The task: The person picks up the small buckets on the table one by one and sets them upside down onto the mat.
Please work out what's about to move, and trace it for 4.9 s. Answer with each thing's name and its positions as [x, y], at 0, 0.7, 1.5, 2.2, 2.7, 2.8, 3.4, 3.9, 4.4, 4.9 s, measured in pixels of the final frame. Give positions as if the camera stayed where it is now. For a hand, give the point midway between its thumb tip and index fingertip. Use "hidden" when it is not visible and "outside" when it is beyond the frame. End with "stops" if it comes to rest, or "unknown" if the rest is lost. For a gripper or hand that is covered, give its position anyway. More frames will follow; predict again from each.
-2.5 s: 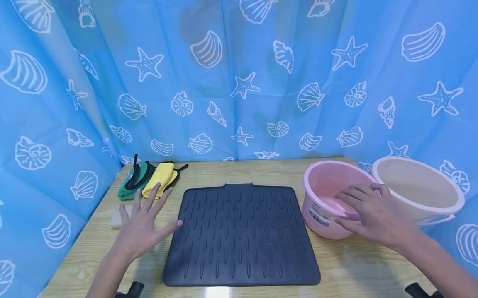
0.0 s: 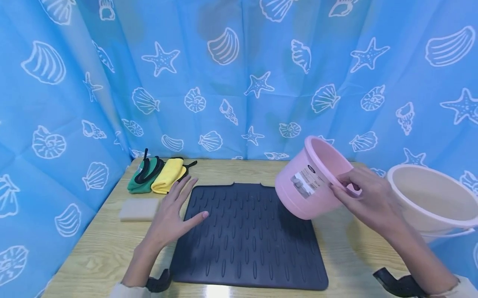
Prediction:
pink plastic bucket: [314, 179] [302, 179] [303, 176] [286, 181] [275, 180] [273, 180] [264, 181] [257, 181] [249, 184] [230, 187]
left hand: [207, 194] [223, 190] [232, 184] [236, 190] [238, 189] [239, 188] [235, 184] [235, 184] [231, 181] [210, 183]
right hand: [334, 186] [325, 182] [328, 179] [315, 179] [304, 177] [301, 176] [294, 174] [290, 174] [283, 179] [287, 189]

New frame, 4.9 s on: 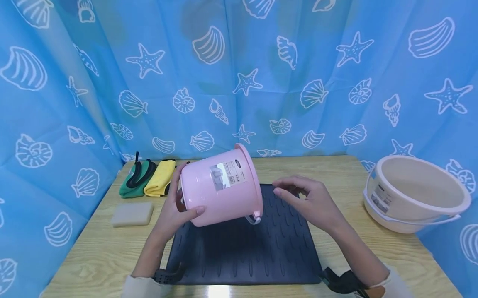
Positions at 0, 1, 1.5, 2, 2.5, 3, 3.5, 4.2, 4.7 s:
pink plastic bucket: [221, 187] [169, 195] [147, 194] [141, 194] [139, 193] [140, 194] [153, 191] [169, 192] [179, 193]
left hand: [201, 183] [147, 193] [125, 192] [121, 189] [119, 184] [123, 182] [138, 178] [160, 177] [171, 174]
right hand: [277, 186] [300, 233] [304, 250] [303, 256] stops

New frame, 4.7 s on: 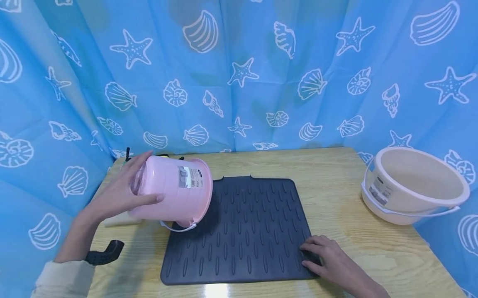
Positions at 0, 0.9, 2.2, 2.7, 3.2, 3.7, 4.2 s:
pink plastic bucket: [173, 191] [188, 190] [199, 189] [201, 189] stops
left hand: [163, 172] [187, 167] [210, 164] [215, 165] [218, 167] [221, 167] [223, 168]

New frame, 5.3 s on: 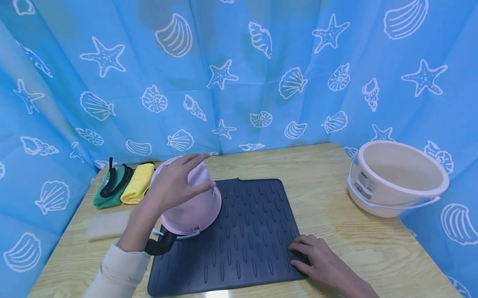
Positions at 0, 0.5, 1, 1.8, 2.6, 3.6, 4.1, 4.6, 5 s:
left hand: [216, 168] [228, 188] [239, 210] [243, 232] [243, 238] [242, 240] unknown
right hand: [291, 252] [290, 251] [290, 251] [290, 251] [290, 251] [309, 228] [333, 205] [365, 191] [388, 186]

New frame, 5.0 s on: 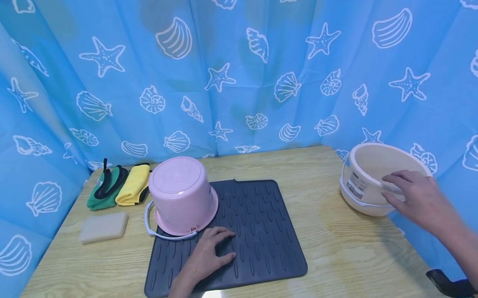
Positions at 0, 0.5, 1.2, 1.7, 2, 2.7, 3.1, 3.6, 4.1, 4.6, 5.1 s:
beige plastic bucket: [385, 179] [385, 179] [386, 179] [380, 176] [373, 174] [357, 170] [351, 169] [338, 169] [329, 168] [320, 168] [313, 168]
right hand: [378, 185] [397, 190] [401, 190] [387, 183] [384, 185] [371, 183] [367, 183] [355, 182] [346, 181] [338, 181] [331, 180]

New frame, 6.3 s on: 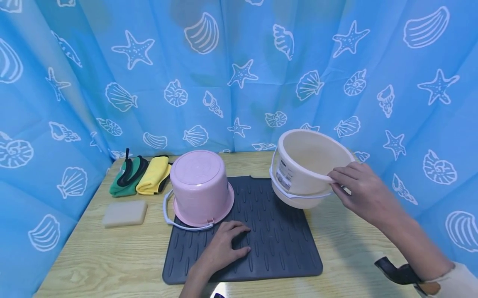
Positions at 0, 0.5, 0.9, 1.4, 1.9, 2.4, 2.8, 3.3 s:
beige plastic bucket: [311, 169] [301, 168] [295, 167] [290, 167] [286, 167] [283, 166] [283, 165] [288, 162]
left hand: [254, 235] [255, 235] [255, 235] [255, 234] [254, 235] [254, 234] [254, 220] [254, 190]
right hand: [329, 179] [319, 178] [315, 177] [314, 176] [314, 177] [316, 175] [316, 172] [322, 171]

